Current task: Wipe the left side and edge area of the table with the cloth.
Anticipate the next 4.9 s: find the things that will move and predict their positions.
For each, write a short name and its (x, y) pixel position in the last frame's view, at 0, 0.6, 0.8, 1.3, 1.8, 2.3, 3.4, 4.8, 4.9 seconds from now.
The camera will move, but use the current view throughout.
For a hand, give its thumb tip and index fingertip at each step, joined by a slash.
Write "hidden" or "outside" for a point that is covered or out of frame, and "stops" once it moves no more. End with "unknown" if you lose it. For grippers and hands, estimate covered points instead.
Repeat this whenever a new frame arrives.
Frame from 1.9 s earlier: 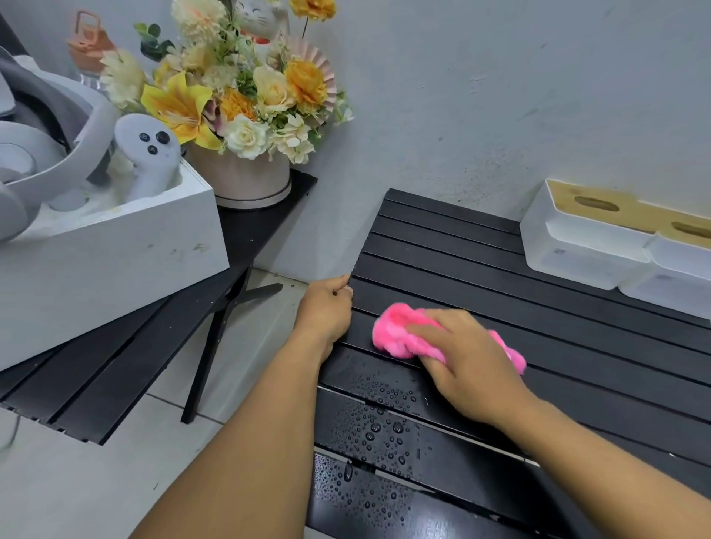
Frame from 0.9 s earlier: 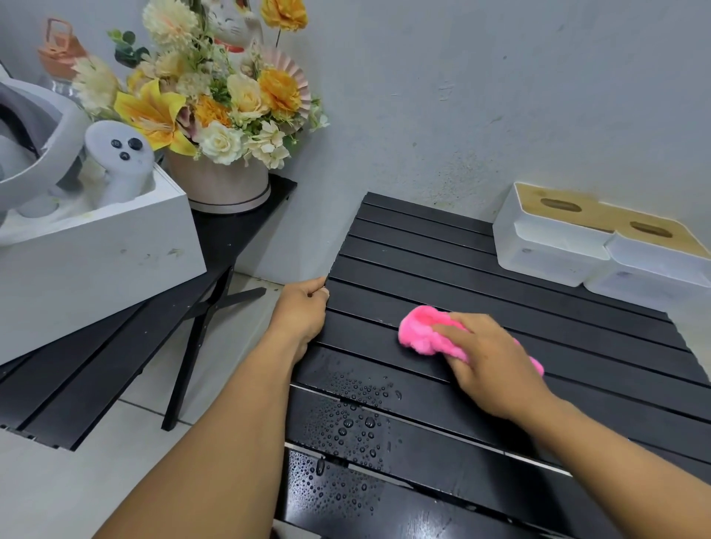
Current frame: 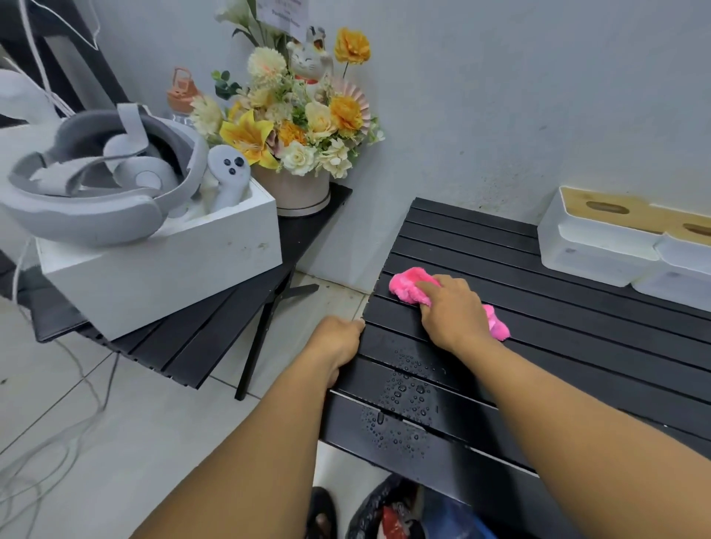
pink cloth: (417, 287) (396, 283) (388, 299) (399, 299) (410, 387) (390, 320) (408, 367) (383, 328) (384, 312)
right hand: (425, 300)/(418, 279) (407, 293)/(400, 276) (403, 313)/(388, 299) (410, 308)/(406, 297) (437, 405)/(411, 387) (404, 335)/(394, 327) (427, 386)/(412, 363) (402, 332)/(392, 334) (397, 317)/(389, 314)

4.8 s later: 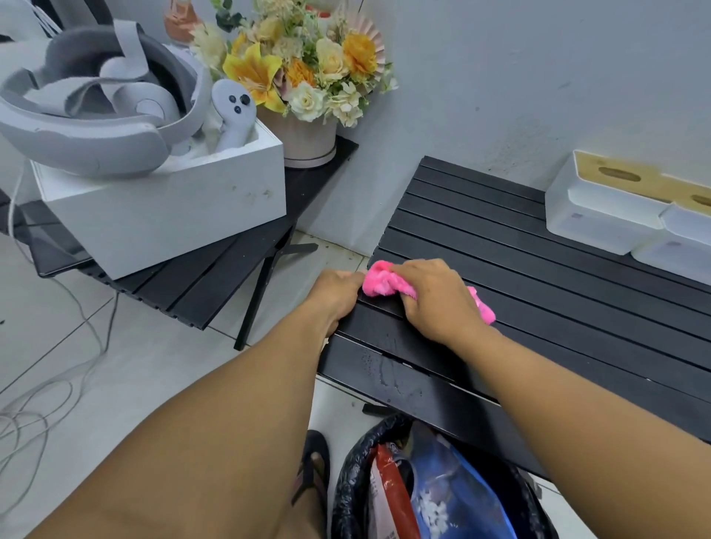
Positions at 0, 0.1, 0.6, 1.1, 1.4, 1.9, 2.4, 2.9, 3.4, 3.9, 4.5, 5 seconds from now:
pink cloth: (388, 281) (389, 266) (385, 300) (387, 276) (375, 283) (390, 309) (382, 322) (356, 345) (358, 404) (386, 394) (339, 374) (432, 364)
left hand: (368, 275)/(374, 286) (370, 276)/(376, 289) (349, 306)/(360, 317) (349, 304)/(362, 315) (351, 305)/(362, 317) (347, 306)/(352, 323) (350, 298)/(339, 319) (357, 295)/(337, 314) (359, 296)/(337, 314) (359, 297)/(336, 315) (359, 300)/(338, 318) (358, 299)/(349, 320)
right hand: (406, 286)/(396, 288) (402, 271)/(394, 269) (407, 311)/(388, 309) (402, 282)/(389, 274) (395, 293)/(381, 285) (407, 320)/(390, 306) (404, 333)/(384, 316) (378, 359)/(356, 342) (384, 411)/(349, 398) (415, 403)/(385, 389) (365, 384)/(340, 370) (459, 369)/(432, 360)

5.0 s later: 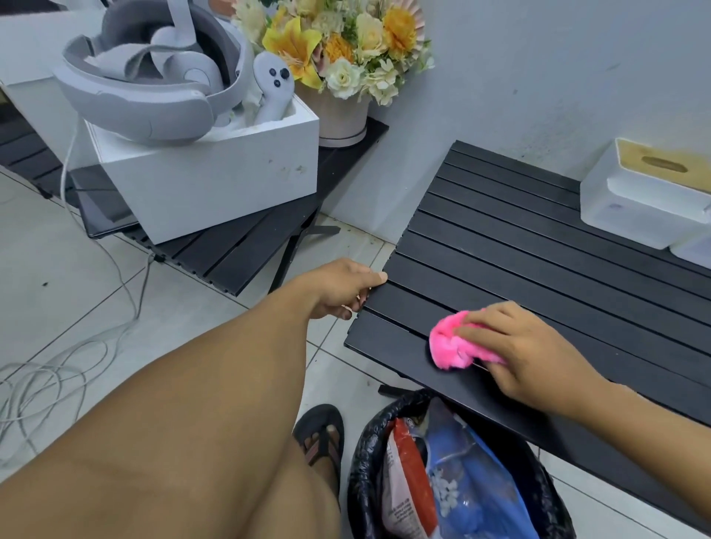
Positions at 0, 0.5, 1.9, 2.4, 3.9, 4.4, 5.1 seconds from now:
pink cloth: (458, 341) (416, 302) (397, 304) (476, 347) (425, 264) (461, 302) (456, 292)
left hand: (386, 276)/(376, 295) (370, 317)/(364, 315) (401, 257)/(385, 263) (401, 256)/(389, 264) (390, 280)/(386, 275) (386, 303)/(379, 306) (390, 295)/(385, 280)
right hand: (485, 348)/(457, 338) (442, 313)/(418, 299) (417, 308)/(397, 301) (506, 351)/(475, 341) (441, 270)/(431, 269) (490, 310)/(464, 299) (481, 300)/(462, 291)

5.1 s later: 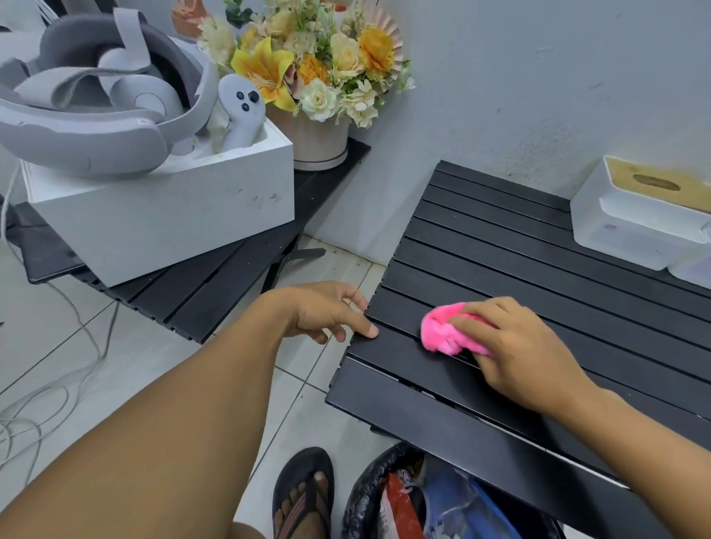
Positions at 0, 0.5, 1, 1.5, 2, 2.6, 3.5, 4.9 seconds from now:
pink cloth: (449, 330) (402, 251) (471, 344) (402, 259) (573, 319) (523, 251) (568, 283) outside
left hand: (376, 336)/(371, 317) (388, 322)/(384, 269) (390, 322)/(383, 270) (390, 324)/(382, 274) (417, 317)/(402, 265) (439, 327)/(410, 273) (438, 312)/(407, 287) (654, 481)/(642, 432)
right hand: (477, 339)/(455, 329) (419, 260)/(410, 253) (499, 359)/(475, 347) (422, 267)/(406, 255) (597, 337)/(578, 313) (544, 271)/(535, 245) (589, 307)/(576, 281) outside

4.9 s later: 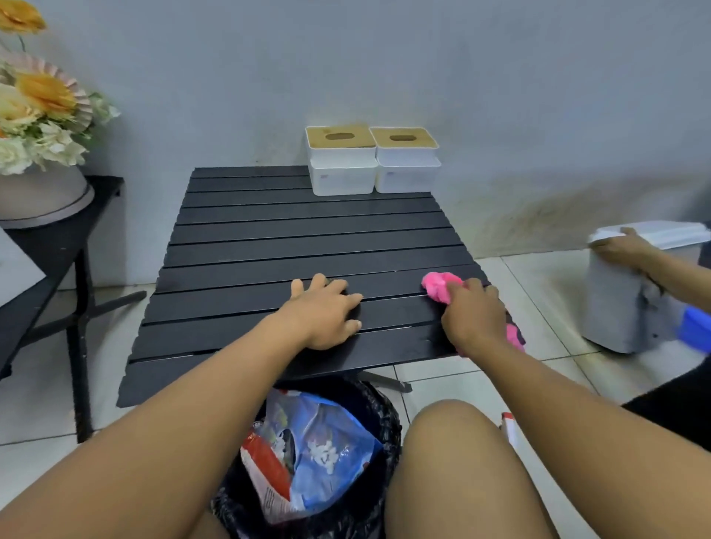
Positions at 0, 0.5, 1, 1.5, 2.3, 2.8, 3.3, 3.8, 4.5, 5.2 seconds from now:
pink cloth: (443, 287) (411, 309) (390, 322) (388, 358) (422, 341) (452, 303) (453, 272) (452, 261) (387, 288) (456, 256)
left hand: (361, 320)/(359, 297) (375, 362)/(360, 314) (375, 365)/(355, 323) (363, 354)/(354, 318) (408, 346)/(407, 300) (404, 348)/(383, 288) (405, 351)/(377, 290) (396, 344)/(368, 283) (396, 339)/(372, 286) (394, 337)/(367, 287)
right hand: (462, 310)/(452, 285) (427, 333)/(420, 308) (408, 344)/(396, 321) (413, 387)/(387, 358) (446, 376)/(430, 347) (478, 328)/(455, 304) (471, 292)/(460, 269) (467, 282)/(458, 264) (395, 307)/(387, 287) (473, 276)/(463, 254)

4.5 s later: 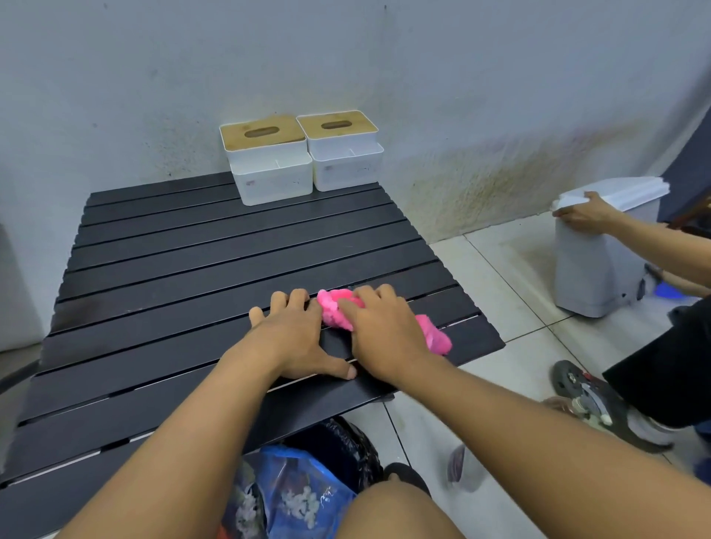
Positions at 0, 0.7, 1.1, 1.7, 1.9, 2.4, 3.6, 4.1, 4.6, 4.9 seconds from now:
pink cloth: (341, 308) (416, 254) (402, 245) (377, 243) (331, 269) (349, 244) (337, 310) (321, 353) (285, 327) (364, 297)
left hand: (358, 374)/(324, 309) (356, 372)/(318, 311) (354, 353)/(319, 303) (342, 335)/(311, 300) (337, 336)/(309, 298) (324, 279)/(303, 262) (318, 289)/(302, 259) (271, 358)/(273, 322) (220, 389)/(217, 344) (164, 394)/(135, 349)
right hand: (354, 329)/(342, 306) (437, 275)/(423, 250) (423, 258)/(409, 237) (393, 258)/(387, 243) (353, 279)/(336, 258) (371, 253)/(352, 235) (361, 336)/(338, 312) (354, 384)/(324, 358) (306, 344)/(295, 314) (391, 320)/(365, 286)

